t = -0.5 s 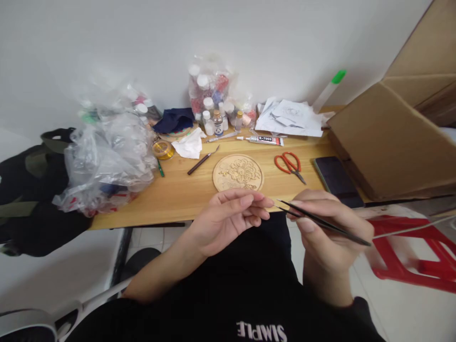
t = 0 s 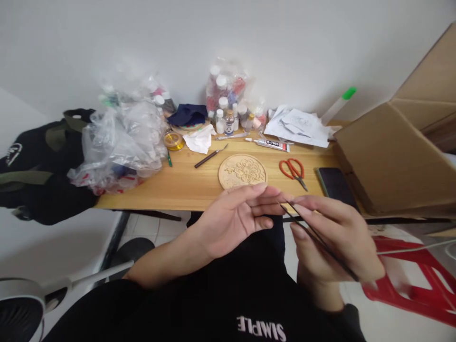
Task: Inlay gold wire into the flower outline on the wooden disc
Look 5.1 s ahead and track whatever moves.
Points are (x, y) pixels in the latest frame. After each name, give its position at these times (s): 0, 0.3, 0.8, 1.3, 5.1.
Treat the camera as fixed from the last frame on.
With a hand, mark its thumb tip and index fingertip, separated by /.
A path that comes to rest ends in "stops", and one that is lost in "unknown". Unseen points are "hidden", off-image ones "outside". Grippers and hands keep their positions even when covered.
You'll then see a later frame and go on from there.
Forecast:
black tweezers: (319, 241) (306, 234) (288, 176) (269, 140) (273, 148)
left hand: (268, 184)/(274, 193) (265, 180)/(273, 185) (259, 142)/(264, 146) (246, 124)/(249, 127) (242, 131)/(246, 129)
right hand: (284, 222)/(292, 208) (283, 213)/(294, 206) (271, 173)/(275, 152) (260, 148)/(258, 120) (263, 152)/(260, 131)

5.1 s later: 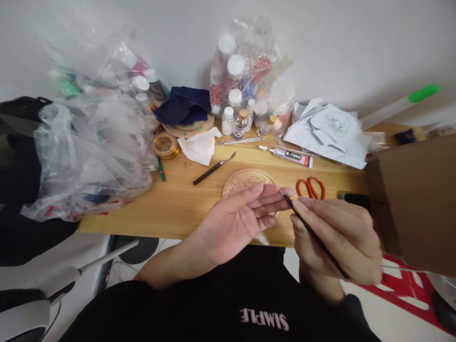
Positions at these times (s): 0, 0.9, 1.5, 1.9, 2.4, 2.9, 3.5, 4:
black tweezers: (316, 237) (314, 238) (302, 241) (294, 185) (293, 185) (290, 186) (284, 222) (265, 243)
wooden disc with flower outline: (249, 192) (249, 192) (249, 192) (249, 192) (249, 192) (249, 192) (248, 215) (259, 209)
left hand: (266, 182)/(274, 189) (274, 193)/(279, 196) (236, 190)/(231, 196) (171, 245)/(166, 264) (176, 231)/(171, 226) (179, 230)/(176, 223) (182, 240)/(180, 234) (187, 236)/(184, 230)
right hand: (292, 215)/(301, 206) (283, 217)/(300, 210) (279, 217)/(287, 211) (279, 179)/(278, 176) (278, 181)/(277, 178) (276, 181)/(274, 179) (271, 216)/(269, 213) (252, 239)/(247, 235)

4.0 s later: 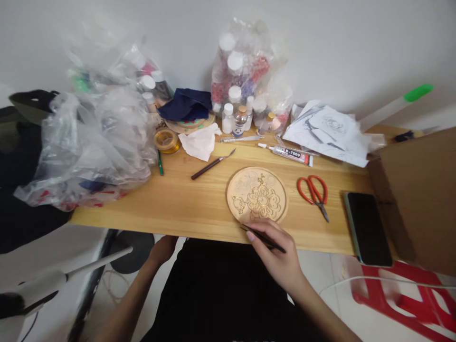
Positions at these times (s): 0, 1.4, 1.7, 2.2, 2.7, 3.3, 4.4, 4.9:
black tweezers: (264, 237) (297, 179) (297, 178) (355, 199) hidden hidden (393, 131) (256, 149)
wooden disc with flower outline: (257, 198) (247, 208) stops
right hand: (251, 233)/(245, 229) (284, 170)/(273, 170) (286, 169)/(275, 170) (293, 181)/(275, 168) (320, 192)/(317, 180) unknown

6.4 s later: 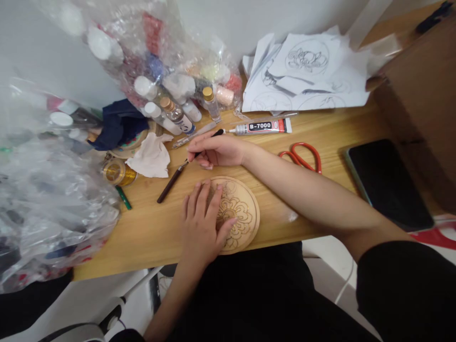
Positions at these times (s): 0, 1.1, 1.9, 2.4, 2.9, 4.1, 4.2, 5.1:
wooden disc with flower outline: (228, 214) (227, 209) (221, 206) stops
left hand: (232, 215)/(221, 186) (229, 209)/(214, 180) (203, 171)/(209, 175) (198, 167)/(202, 176) (187, 161)/(194, 169) (191, 163)/(194, 173) stops
right hand: (180, 147)/(190, 158) (179, 146)/(189, 157) (185, 140)/(189, 151) (186, 148)/(193, 158) (184, 148)/(192, 160) (186, 152)/(192, 161) (187, 153)/(192, 161) (192, 157)/(194, 163)

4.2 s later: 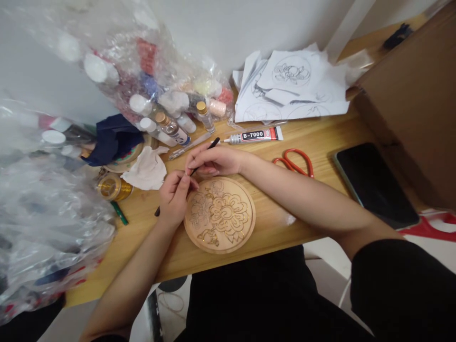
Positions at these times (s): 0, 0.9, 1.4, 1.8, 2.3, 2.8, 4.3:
black tweezers: (204, 157) (200, 159) (202, 157) (202, 158) (204, 157) (212, 163) (243, 177)
left hand: (188, 174)/(193, 185) (190, 177)/(195, 183) (191, 177)/(193, 180) (192, 178)/(195, 181) (196, 177)/(197, 182) (201, 176)/(202, 169) unknown
right hand: (184, 165)/(189, 173) (190, 168)/(191, 175) (189, 168)/(192, 174) (189, 168)/(192, 174) (193, 168)/(196, 173) (193, 163)/(188, 161) (241, 163)/(228, 157)

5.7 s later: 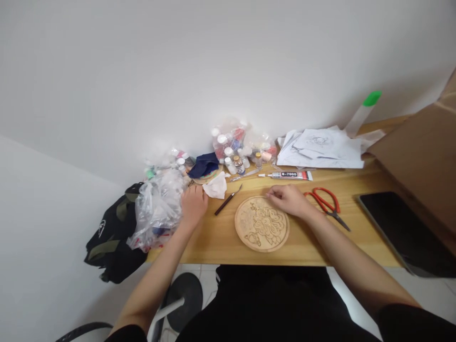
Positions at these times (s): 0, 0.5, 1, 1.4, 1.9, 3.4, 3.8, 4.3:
spool of gold wire: (196, 191) (198, 194) (199, 197) (208, 190) (192, 160) (223, 210) (226, 215) (228, 223)
left hand: (209, 191)/(203, 184) (203, 192)/(199, 185) (199, 207)/(206, 183) (199, 201)/(220, 176) (187, 167)/(193, 143) (212, 223)/(231, 199) (215, 229)/(225, 200) (214, 239)/(225, 214)
right hand: (267, 195)/(269, 202) (269, 195)/(270, 201) (266, 194)/(268, 203) (254, 205)/(254, 208) (196, 225)/(196, 225) (232, 147)/(237, 152) (246, 115)/(254, 123) (263, 101)/(269, 107)

